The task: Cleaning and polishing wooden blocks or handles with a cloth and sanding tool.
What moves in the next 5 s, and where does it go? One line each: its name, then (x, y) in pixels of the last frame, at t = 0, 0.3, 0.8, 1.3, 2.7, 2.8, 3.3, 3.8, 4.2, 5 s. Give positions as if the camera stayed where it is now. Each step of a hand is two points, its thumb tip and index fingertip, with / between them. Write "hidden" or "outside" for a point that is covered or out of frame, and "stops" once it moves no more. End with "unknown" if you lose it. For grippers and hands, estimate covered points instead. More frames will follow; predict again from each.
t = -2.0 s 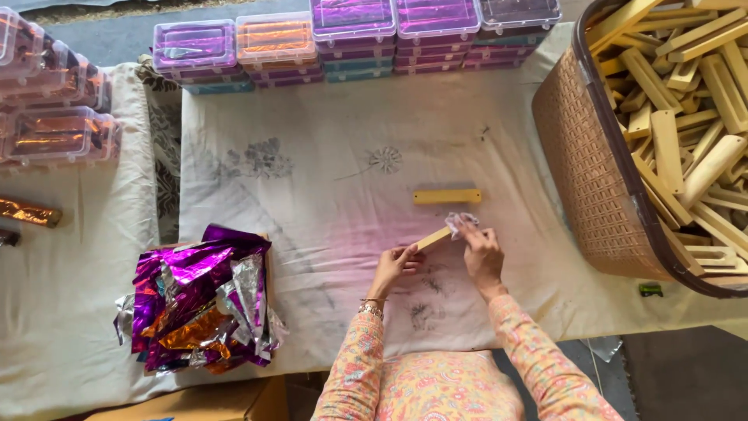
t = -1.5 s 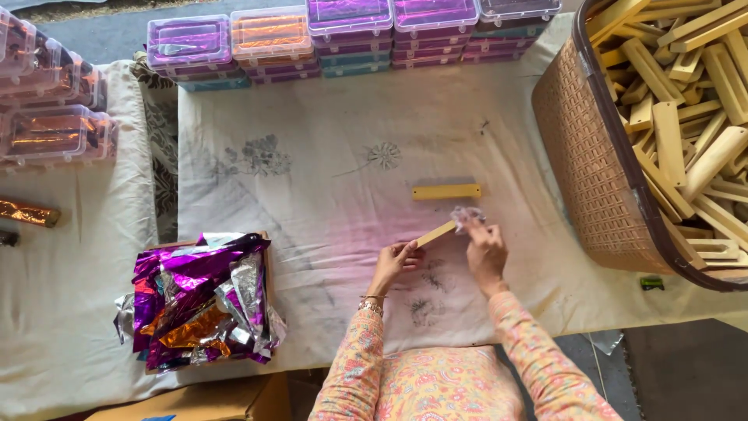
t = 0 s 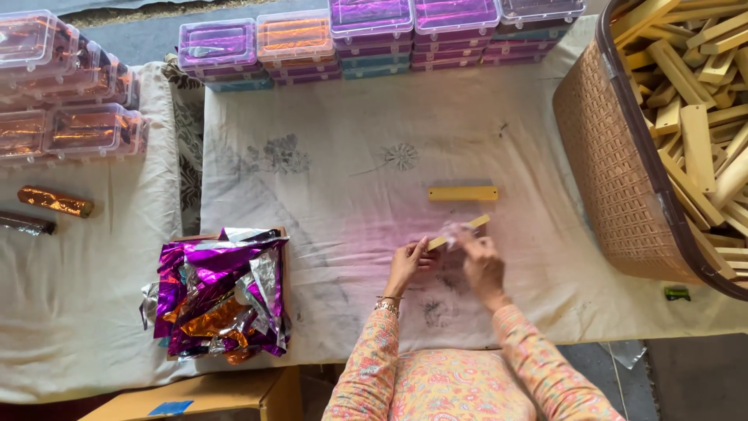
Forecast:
small purple-stained white cloth: (456, 234) (440, 240) (436, 241) (441, 244) (433, 242) (457, 227) (440, 237) (444, 214) (466, 210) (436, 233)
left hand: (424, 238)/(432, 246) (425, 239)/(433, 247) (423, 236)/(433, 247) (425, 237)/(432, 254) (427, 252)/(423, 235) stops
right hand: (472, 252)/(453, 228) (454, 258)/(444, 238) (459, 258)/(443, 234) (451, 258)/(440, 242) (444, 259)/(439, 240) (466, 247)/(456, 230) (456, 252)/(438, 232) (441, 231)/(438, 221) (463, 227)/(459, 217) (442, 245)/(437, 238)

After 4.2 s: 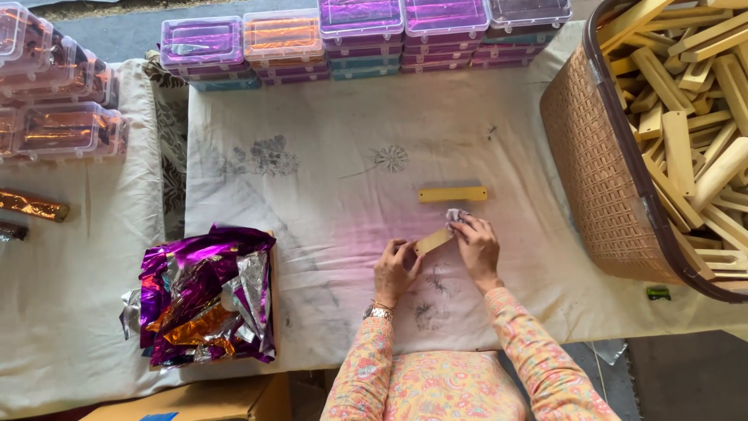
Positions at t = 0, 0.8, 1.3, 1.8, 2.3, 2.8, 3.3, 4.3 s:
small purple-stained white cloth: (456, 218) (426, 241) (425, 240) (429, 237) (429, 238) (440, 238) (465, 223) (475, 220)
right hand: (452, 234)/(449, 224) (431, 252)/(426, 245) (436, 252)/(425, 240) (435, 253)/(426, 242) (441, 246)/(438, 231) (445, 252)/(438, 237) (465, 241)/(456, 227) (478, 233)/(469, 220)

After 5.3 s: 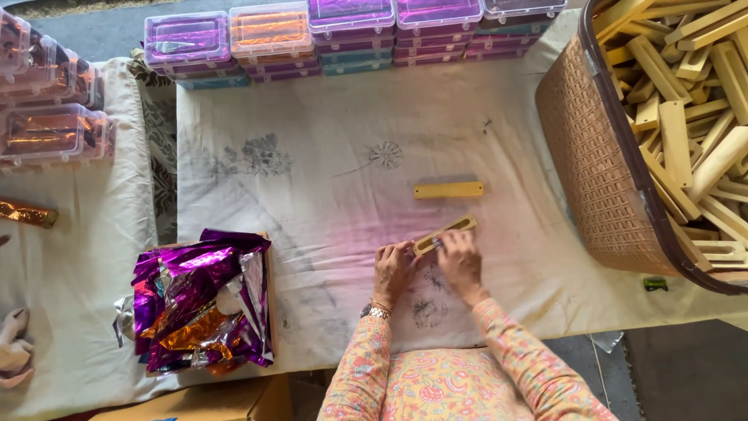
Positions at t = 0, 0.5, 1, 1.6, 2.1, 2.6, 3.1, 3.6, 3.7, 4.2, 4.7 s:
small purple-stained white cloth: (439, 242) (416, 245) (423, 238) (421, 242) (469, 221) (461, 217) (453, 223) (426, 243) (425, 246) (445, 235) (435, 227)
right hand: (439, 246)/(438, 238) (430, 259)/(416, 242) (437, 253)/(421, 236) (433, 258)/(417, 241) (466, 228)/(463, 214) (462, 233)/(451, 217) (453, 237)/(443, 223) (435, 257)/(430, 245) (429, 260)/(422, 247) (453, 245)/(449, 229) (435, 238)/(429, 224)

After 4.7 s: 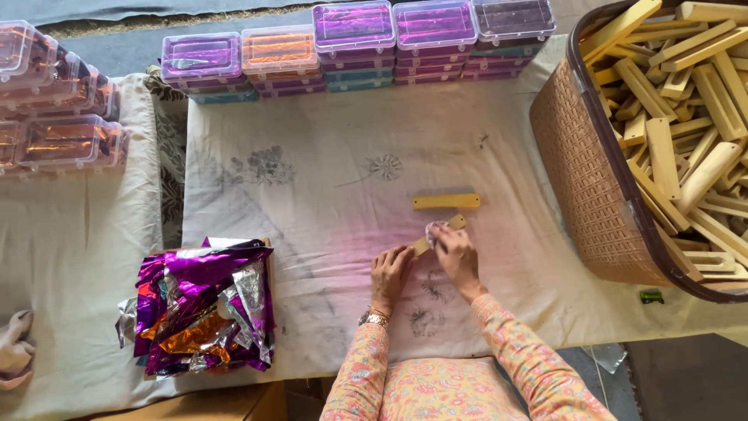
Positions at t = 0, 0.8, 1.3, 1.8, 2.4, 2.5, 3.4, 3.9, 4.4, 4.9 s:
slotted wooden handle: (437, 236) (436, 234) (439, 235) (428, 241) (434, 239) (434, 237) (381, 215) stops
slotted wooden handle: (445, 201) (445, 201) (445, 201) (445, 201) (445, 201) (445, 201) (446, 206) (431, 236) stops
small purple-stained white cloth: (435, 233) (437, 234) (421, 245) (449, 229) (416, 255) (412, 256) (457, 207) (441, 232) (437, 229) (427, 236)
left hand: (415, 260)/(410, 248) (414, 261)/(404, 242) (413, 261)/(404, 245) (405, 253)/(403, 244) (414, 263)/(408, 243) (412, 264)/(408, 243) (387, 243)/(363, 231) (419, 257)/(403, 236) (413, 262)/(398, 242) (413, 261)/(400, 240)
right hand: (435, 244)/(428, 231) (443, 250)/(434, 238) (428, 258)/(420, 245) (453, 237)/(449, 222) (420, 255)/(420, 246) (415, 259)/(414, 250) (459, 216)/(453, 197) (446, 246)/(435, 228) (447, 251)/(432, 235) (437, 256)/(424, 240)

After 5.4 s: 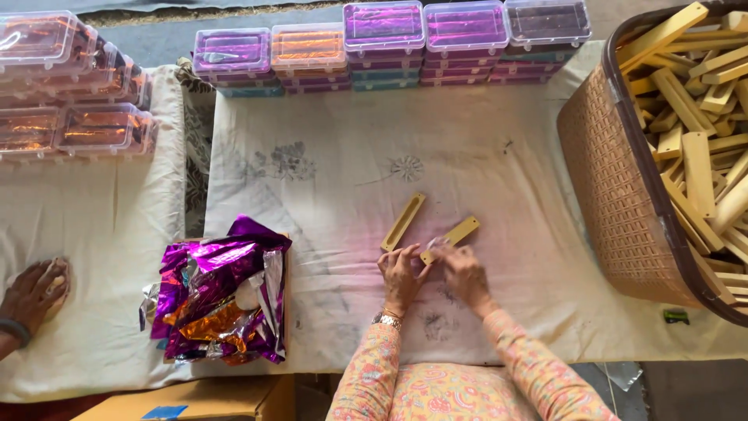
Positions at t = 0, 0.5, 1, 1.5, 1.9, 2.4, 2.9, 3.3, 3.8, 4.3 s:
small purple-stained white cloth: (437, 244) (430, 249) (429, 249) (434, 246) (473, 217) (473, 216) (474, 217) (439, 244) stops
right hand: (449, 262)/(435, 245) (450, 268)/(430, 248) (437, 265)/(428, 250) (444, 265)/(430, 246) (473, 238)/(461, 220) (473, 236)/(461, 221) (477, 238)/(467, 225) (452, 261)/(436, 243) (451, 266)/(436, 247) (446, 268)/(431, 249)

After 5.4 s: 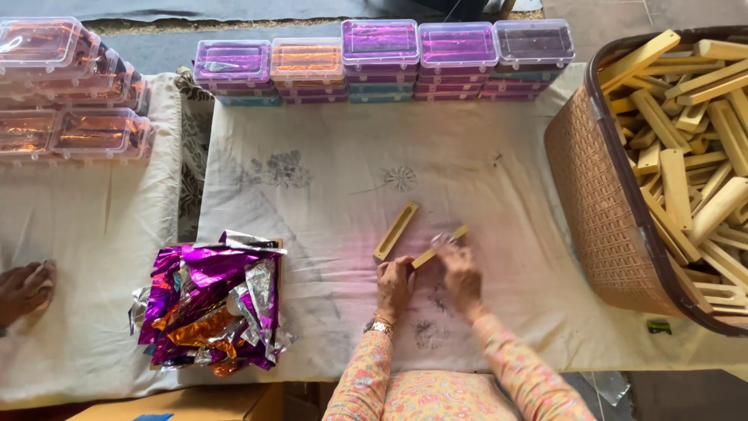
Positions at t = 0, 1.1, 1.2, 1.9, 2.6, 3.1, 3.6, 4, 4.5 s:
small purple-stained white cloth: (443, 242) (468, 227) (470, 228) (450, 256) (422, 261) (425, 260) (424, 258) (457, 230) (457, 234)
right hand: (453, 264)/(436, 245) (474, 240)/(463, 225) (472, 241)/(464, 225) (449, 262)/(446, 255) (436, 277)/(425, 259) (441, 281)/(421, 260) (446, 275)/(427, 249) (462, 253)/(450, 235) (462, 247)/(453, 229)

